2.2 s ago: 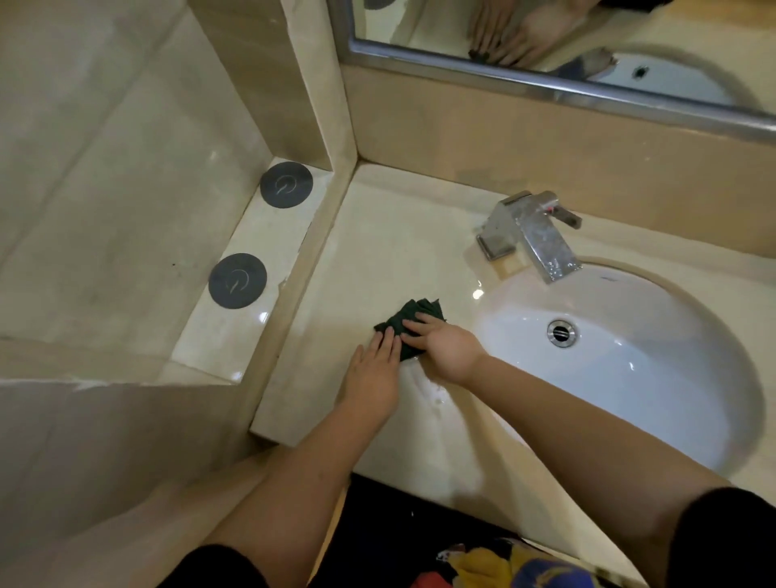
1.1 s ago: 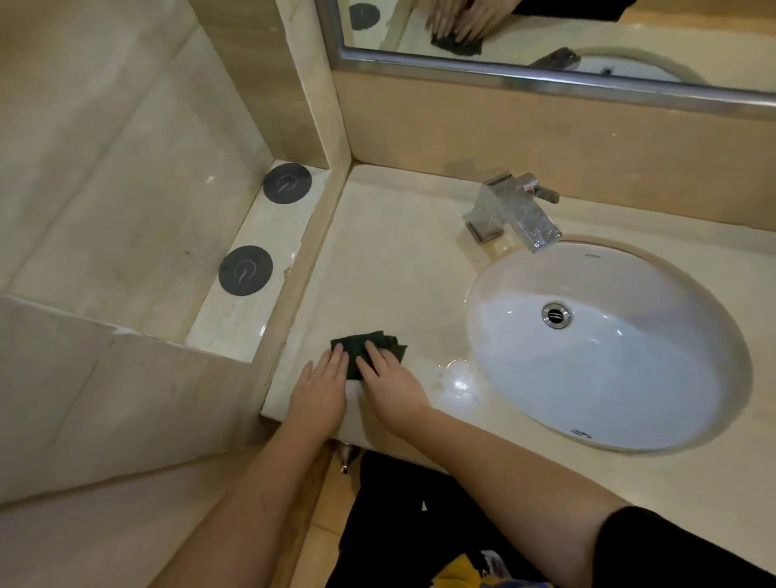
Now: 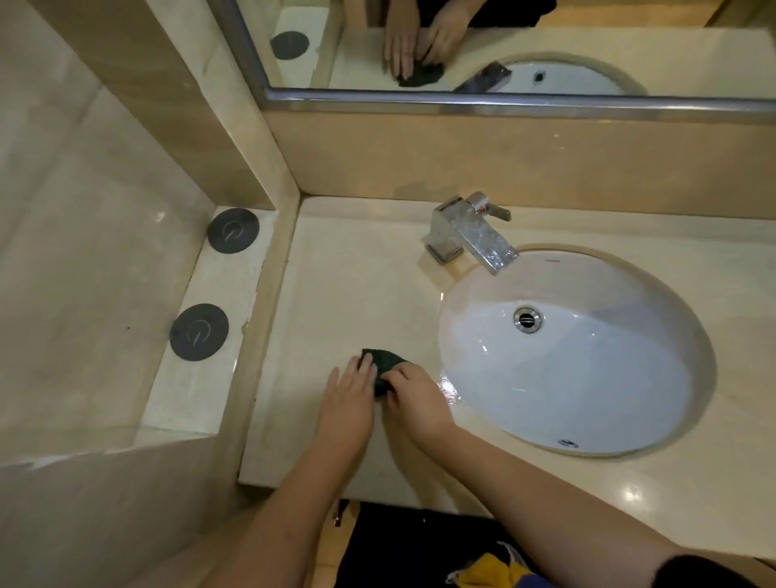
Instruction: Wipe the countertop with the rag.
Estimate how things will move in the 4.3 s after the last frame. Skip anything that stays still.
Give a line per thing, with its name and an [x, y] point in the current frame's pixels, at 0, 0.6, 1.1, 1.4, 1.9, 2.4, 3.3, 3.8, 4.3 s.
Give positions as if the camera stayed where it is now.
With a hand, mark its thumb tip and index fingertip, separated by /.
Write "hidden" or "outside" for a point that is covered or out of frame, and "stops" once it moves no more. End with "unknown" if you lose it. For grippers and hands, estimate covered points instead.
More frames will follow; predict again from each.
dark green rag: [383, 369] [347, 353] [423, 293] [443, 285] [389, 278] [432, 266] [461, 271] [503, 241] [495, 235]
left hand: [366, 393]/[372, 354] [343, 385]/[343, 344] [404, 315]/[424, 285] [425, 305]/[447, 279] [371, 298]/[385, 270] [421, 278]/[436, 257] [465, 283]/[470, 273] unknown
right hand: [393, 388]/[385, 376] [363, 412]/[354, 366] [418, 337]/[426, 295] [434, 322]/[447, 290] [387, 323]/[386, 281] [419, 311]/[427, 276] [476, 306]/[471, 291] [512, 279]/[509, 246] [499, 251]/[499, 230]

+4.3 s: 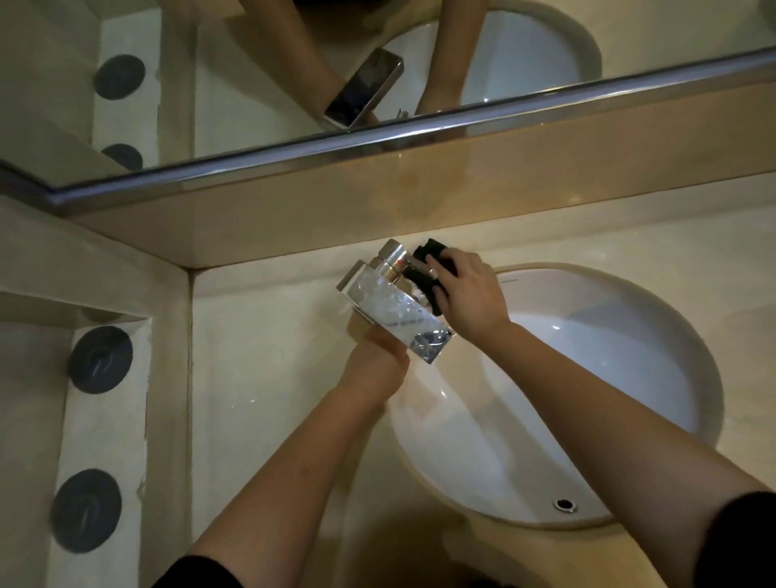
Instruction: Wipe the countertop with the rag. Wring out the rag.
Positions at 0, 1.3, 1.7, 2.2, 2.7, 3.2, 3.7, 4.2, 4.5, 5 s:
dark green rag: [432, 272] [317, 424] [284, 505] [400, 481] [357, 539] [436, 522] [580, 474] [627, 474] [629, 468] [636, 472]
left hand: [403, 347]/[402, 334] [277, 487]/[271, 442] [238, 583]/[237, 529] outside/[288, 542] outside/[253, 556] [423, 560]/[422, 489] [526, 473]/[539, 465] [609, 474]/[597, 467] [619, 464]/[603, 438] [593, 457]/[601, 413]
right hand: [440, 293]/[435, 263] [337, 450]/[318, 431] [288, 547]/[261, 514] [420, 512]/[400, 471] [371, 575]/[347, 544] [459, 528]/[450, 512] [618, 498]/[590, 464] [650, 478]/[672, 486] [682, 467]/[684, 483] [648, 495]/[674, 490]

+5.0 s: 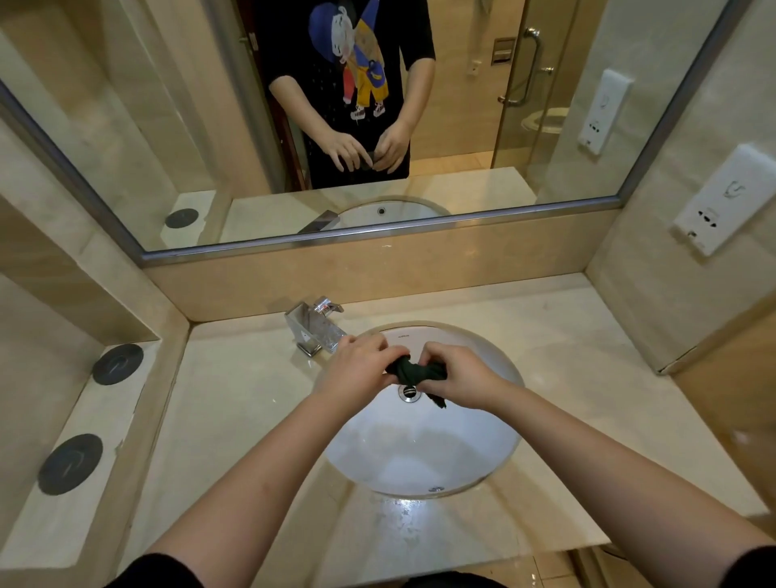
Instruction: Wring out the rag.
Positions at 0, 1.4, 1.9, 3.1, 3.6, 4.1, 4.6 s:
dark green rag: [416, 375] [402, 384] [392, 377] [390, 375] [389, 383] [393, 376] [386, 388]
left hand: [398, 372]/[402, 349] [378, 370]/[381, 357] [373, 361]/[373, 377] [369, 361]/[373, 380] [374, 371]/[378, 365] [378, 366]/[377, 370] [379, 378]/[381, 401]
right hand: [420, 384]/[426, 373] [408, 405]/[411, 397] [424, 372]/[413, 376] [421, 379]/[419, 379] [420, 378]/[422, 377] [400, 386]/[413, 390] [432, 368]/[423, 373]

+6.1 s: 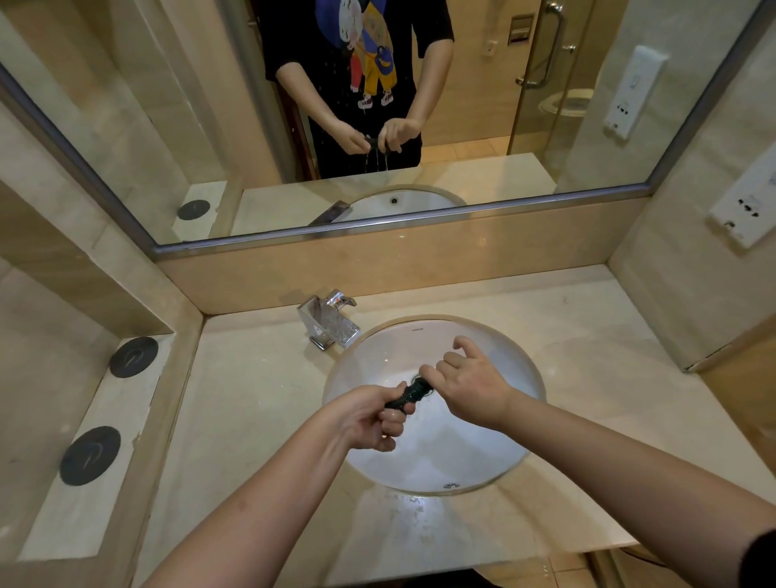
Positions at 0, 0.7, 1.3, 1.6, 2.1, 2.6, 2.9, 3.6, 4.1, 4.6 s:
dark green rag: [412, 393] [425, 384] [417, 376] [408, 355] [422, 356] [427, 358] [424, 367] [425, 368] [426, 365] [423, 355]
left hand: [406, 384]/[407, 410] [406, 379]/[418, 371] [404, 357]/[390, 393] [394, 362]/[393, 367] [412, 346]/[404, 380] [410, 355]/[423, 341] [417, 364]/[406, 357] [419, 351]/[417, 388] [419, 353]/[430, 385] [415, 350]/[426, 381]
right hand: [459, 371]/[442, 373] [428, 395]/[430, 396] [423, 385]/[430, 387] [458, 347]/[439, 348] [429, 363]/[432, 360] [431, 373]/[439, 383] [430, 386]/[440, 394] [458, 337]/[446, 342] [448, 326]/[442, 332] [442, 316]/[435, 324]

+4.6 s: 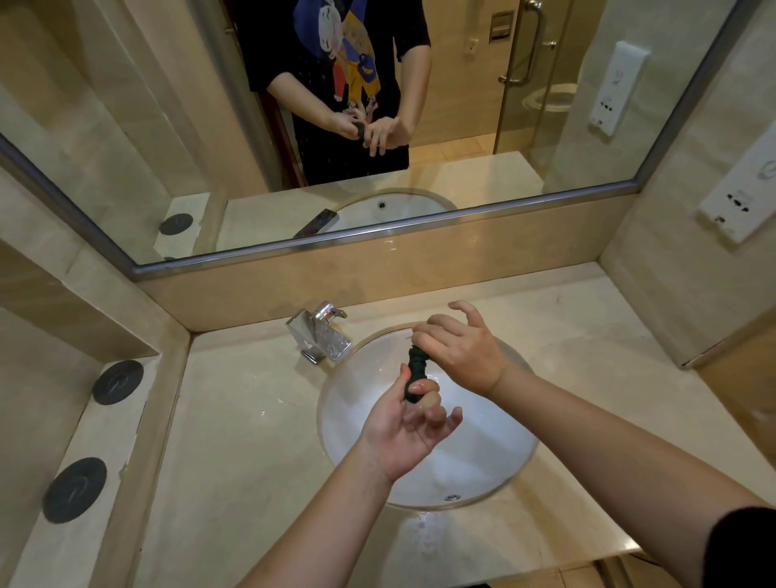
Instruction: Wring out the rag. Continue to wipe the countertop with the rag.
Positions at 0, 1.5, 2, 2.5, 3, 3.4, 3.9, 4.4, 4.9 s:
dark green rag: [416, 371] [264, 468] [269, 469] [261, 475] [249, 455] [245, 434] [233, 392] [244, 431] [259, 482]
left hand: [408, 366]/[420, 399] [250, 478]/[248, 463] [239, 474]/[241, 469] [253, 478]/[251, 470] [241, 464]/[229, 464] [237, 426]/[238, 380] [214, 392]/[215, 383] [223, 462]/[231, 458] [222, 500]/[234, 486]
right hand: [434, 328]/[427, 336] [284, 472]/[271, 454] [303, 457]/[287, 457] [280, 443]/[267, 449] [273, 418]/[268, 422] [264, 396]/[246, 406] [267, 343]/[247, 343] [323, 447]/[300, 450] [321, 462]/[306, 463]

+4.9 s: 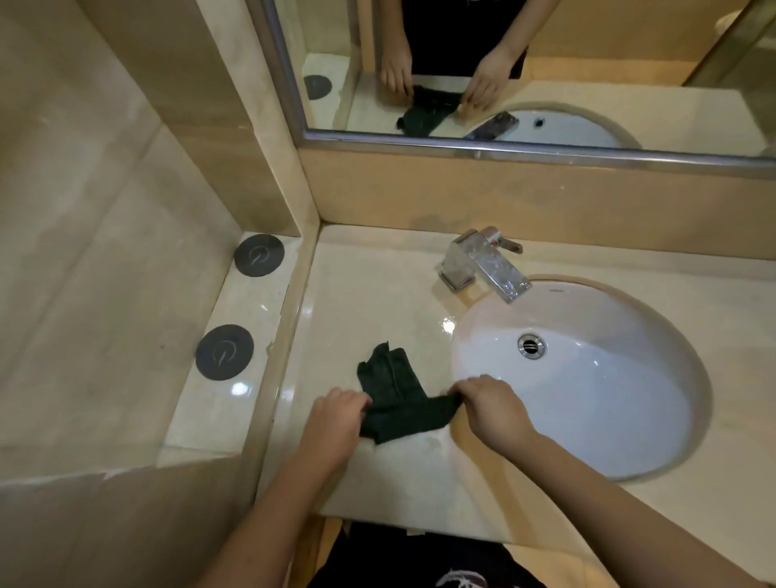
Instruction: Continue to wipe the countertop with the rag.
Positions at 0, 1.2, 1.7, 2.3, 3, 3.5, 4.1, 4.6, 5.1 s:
dark green rag: [401, 399] [413, 282] [427, 271] [459, 305] [429, 315] [558, 298] [476, 239] [517, 271] [517, 264]
left hand: [366, 405]/[375, 395] [401, 298]/[399, 280] [417, 292]/[422, 263] [444, 310]/[442, 294] [424, 349]/[424, 323] [436, 331]/[430, 319] [422, 298]/[422, 277] [420, 318]/[419, 298] [423, 328]/[422, 307]
right hand: [469, 399]/[449, 394] [407, 334]/[407, 311] [426, 306]/[423, 283] [489, 320]/[479, 311] [431, 359]/[429, 349] [574, 290]/[567, 282] [487, 263]/[473, 248] [507, 289]/[485, 293] [518, 281]/[497, 268]

